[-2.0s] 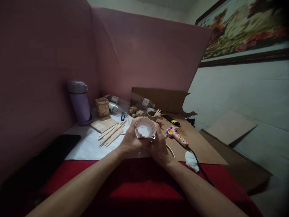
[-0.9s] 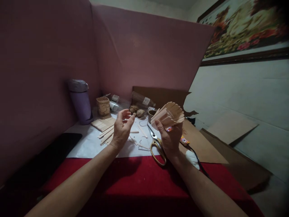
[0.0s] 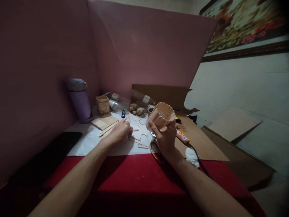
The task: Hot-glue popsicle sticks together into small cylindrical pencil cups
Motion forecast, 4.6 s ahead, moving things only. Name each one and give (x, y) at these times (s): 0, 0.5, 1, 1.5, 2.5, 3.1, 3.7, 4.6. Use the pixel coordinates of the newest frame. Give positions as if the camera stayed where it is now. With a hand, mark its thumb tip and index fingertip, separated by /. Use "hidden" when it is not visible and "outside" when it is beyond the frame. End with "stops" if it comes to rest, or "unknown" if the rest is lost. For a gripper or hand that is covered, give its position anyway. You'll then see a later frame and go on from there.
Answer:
popsicle-stick cup: (161, 117) (160, 117) (161, 116) (160, 114) (147, 123) (142, 128) (156, 117) (152, 120)
left hand: (127, 135)/(130, 137) (134, 140)/(137, 142) (130, 133)/(131, 135) (135, 139)/(135, 143) (133, 118)/(131, 121) (133, 114)/(131, 119) (128, 129)/(131, 133) (126, 131)/(129, 133)
right hand: (150, 121)/(160, 118) (150, 121)/(161, 118) (151, 120)/(161, 118) (151, 121)/(159, 117) (141, 128)/(147, 121) (136, 134)/(143, 123) (153, 118)/(160, 114) (151, 120)/(157, 116)

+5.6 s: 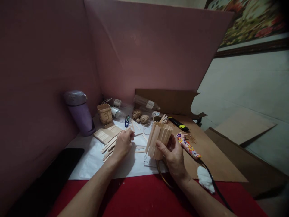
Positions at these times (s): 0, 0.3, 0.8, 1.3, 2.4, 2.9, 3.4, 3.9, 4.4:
popsicle-stick cup: (158, 140) (157, 141) (146, 130) (136, 132) (136, 132) (136, 132) (136, 132) (124, 128) (119, 129)
flat wooden popsicle stick: (136, 135) (111, 123) (112, 125) (113, 126) (127, 131) (120, 132) (123, 125) hidden hidden
left hand: (129, 137)/(133, 137) (114, 122)/(112, 119) (114, 122)/(111, 122) (117, 123)/(114, 123) (129, 128)/(127, 128) (123, 127)/(120, 129) (137, 134)/(130, 126) (125, 120)/(125, 120) (118, 119)/(120, 119)
right hand: (157, 141)/(162, 133) (156, 142)/(162, 133) (144, 131)/(151, 124) (133, 137)/(140, 127) (146, 139)/(146, 140) (141, 147)/(138, 149) (144, 139)/(138, 132) (139, 146)/(138, 147) (145, 143)/(141, 138)

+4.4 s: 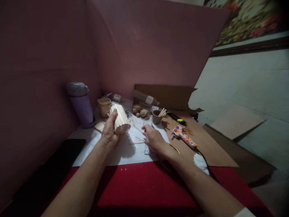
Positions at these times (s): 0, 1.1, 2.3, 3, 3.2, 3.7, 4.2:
popsicle-stick cup: (120, 119) (139, 125) (141, 125) (144, 128) stops
thin split wooden stick: (140, 130) (151, 121) (155, 119) (152, 123) (150, 125) (148, 127) (145, 130)
left hand: (119, 110)/(121, 110) (136, 117)/(144, 122) (138, 122)/(144, 123) (142, 124)/(148, 123) stops
right hand: (145, 134)/(141, 130) (148, 122)/(153, 111) (154, 119)/(159, 109) (152, 119)/(156, 111) (151, 120)/(155, 112) (147, 123)/(152, 116) (147, 123)/(150, 118)

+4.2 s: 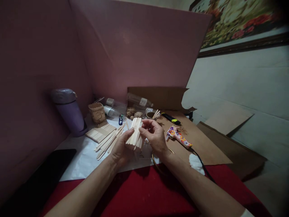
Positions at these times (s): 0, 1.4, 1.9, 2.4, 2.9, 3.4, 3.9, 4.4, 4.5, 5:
popsicle-stick cup: (136, 134) (139, 135) (136, 133) (137, 133) (133, 130) (130, 129) (130, 131) stops
left hand: (135, 129)/(140, 128) (142, 136)/(143, 131) (140, 134)/(141, 126) (139, 134)/(143, 128) (135, 131)/(138, 126) (132, 131)/(138, 128) (131, 128)/(139, 129) stops
right hand: (140, 128)/(143, 122) (141, 127)/(143, 122) (143, 126)/(145, 120) (140, 128)/(145, 120) (139, 132)/(142, 121) (135, 138)/(138, 123) (134, 139)/(137, 124) (133, 141)/(136, 124) (133, 141)/(135, 124) (131, 142)/(135, 126)

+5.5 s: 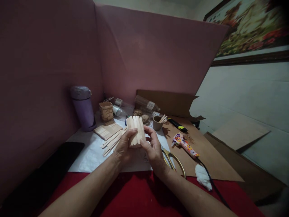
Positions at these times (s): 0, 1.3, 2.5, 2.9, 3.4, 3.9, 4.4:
popsicle-stick cup: (136, 131) (145, 137) (145, 139) (145, 140) (145, 140) (146, 142) (147, 143)
thin split wooden stick: hidden hidden hidden hidden (147, 140) (147, 141) (145, 148)
left hand: (137, 130)/(144, 129) (150, 140)/(147, 126) (148, 137)/(149, 129) (148, 138)/(149, 133) (146, 138)/(149, 138) (148, 140)/(150, 140) (150, 138)/(151, 140)
right hand: (141, 140)/(143, 127) (151, 134)/(151, 124) (149, 131)/(147, 124) (149, 131)/(148, 127) (148, 130)/(148, 127) (147, 130)/(149, 128) (151, 126)/(152, 131)

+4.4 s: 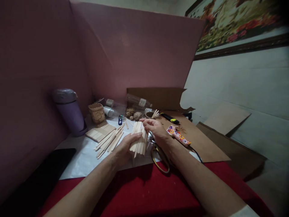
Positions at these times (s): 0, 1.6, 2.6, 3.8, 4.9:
popsicle-stick cup: (139, 138) (130, 127) stops
flat wooden popsicle stick: hidden hidden (127, 131) (125, 132) (126, 137)
thin split wooden stick: (138, 143) hidden (134, 132) hidden hidden
left hand: (142, 133)/(144, 135) (117, 125)/(118, 124) (128, 126)/(130, 125) (131, 128)/(132, 127) (125, 126)/(125, 122)
right hand: (141, 122)/(144, 127) (138, 131)/(137, 133) (129, 138)/(131, 142) (130, 144)/(134, 149) (128, 138)/(128, 144)

